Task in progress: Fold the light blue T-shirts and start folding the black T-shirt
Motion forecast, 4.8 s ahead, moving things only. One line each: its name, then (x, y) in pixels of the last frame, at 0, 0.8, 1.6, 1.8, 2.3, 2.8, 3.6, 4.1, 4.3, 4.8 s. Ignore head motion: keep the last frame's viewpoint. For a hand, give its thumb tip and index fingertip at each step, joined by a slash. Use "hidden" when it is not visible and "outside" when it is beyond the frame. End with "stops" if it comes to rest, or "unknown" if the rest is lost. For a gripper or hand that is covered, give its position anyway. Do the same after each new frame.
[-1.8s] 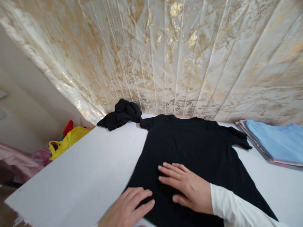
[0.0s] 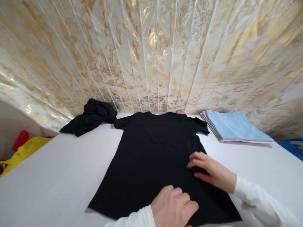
black T-shirt: (159, 158) (161, 161) (161, 161) (161, 161) (163, 159) (162, 161) (162, 162) (162, 162) (162, 163) (160, 161)
left hand: outside/(193, 208) (196, 221)/(202, 212) outside/(209, 218) outside/(213, 220) outside/(207, 208) outside/(206, 212) (215, 226)/(204, 218) outside/(208, 220) outside/(207, 224) (211, 219)/(202, 219)
right hand: (200, 175)/(191, 169) (223, 195)/(231, 200) (224, 196)/(220, 193) (201, 170)/(192, 165) (212, 178)/(204, 177) (244, 217)/(223, 205) (242, 222)/(228, 205) (234, 225)/(229, 223) (210, 175)/(205, 176) (187, 150)/(186, 152)

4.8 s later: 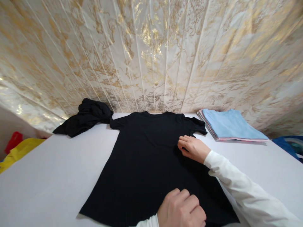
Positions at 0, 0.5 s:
left hand: (204, 217)/(196, 217) outside/(202, 218)

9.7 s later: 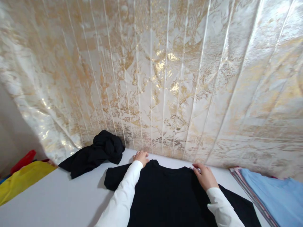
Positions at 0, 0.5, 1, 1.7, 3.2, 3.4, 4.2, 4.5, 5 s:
black T-shirt: (168, 202) (168, 205) (167, 205) (174, 205) (171, 207) (172, 208) (173, 209) (174, 210) (170, 206)
left hand: (150, 157)/(148, 154) (150, 161)/(149, 158) (150, 161)/(148, 158) (167, 161)/(165, 157) (189, 164)/(188, 160) (189, 166)/(188, 161) (205, 193)/(192, 170) (207, 194)/(194, 171) (190, 193)/(187, 173)
right hand: (194, 167)/(192, 166) (193, 167)/(194, 170) (191, 166)/(191, 168) (217, 182)/(214, 181) (206, 171)/(206, 173) (205, 172)/(206, 173) (203, 172)/(206, 173) (203, 169)/(200, 167) (188, 167)/(183, 165)

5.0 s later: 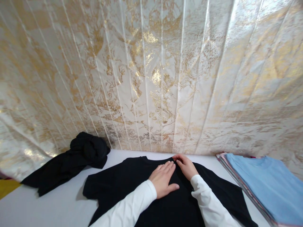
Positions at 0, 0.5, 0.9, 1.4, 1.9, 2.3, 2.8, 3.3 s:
black T-shirt: (161, 203) (161, 201) (159, 200) (151, 203) (150, 204) (149, 204) (148, 204) (147, 207)
left hand: (180, 187)/(177, 166) (155, 178)/(152, 162) (155, 180)/(146, 158) (132, 163)/(135, 153) (124, 160)/(121, 158) (124, 161)/(122, 159) (98, 173)/(95, 172) (95, 175)/(88, 174)
right hand: (178, 160)/(173, 158) (175, 163)/(170, 159) (169, 167)/(162, 162) (140, 170)/(137, 163) (134, 176)/(136, 163) (133, 171)/(136, 161) stops

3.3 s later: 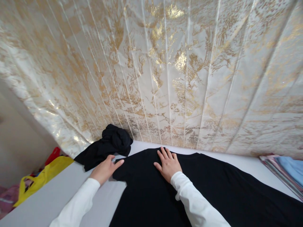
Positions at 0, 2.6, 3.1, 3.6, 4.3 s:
black T-shirt: (170, 197) (189, 209) (193, 213) (196, 211) (198, 203)
right hand: (155, 162)/(158, 151) (166, 159)/(158, 147) (169, 157)/(165, 150) (187, 169)/(181, 166) (203, 175)/(198, 183)

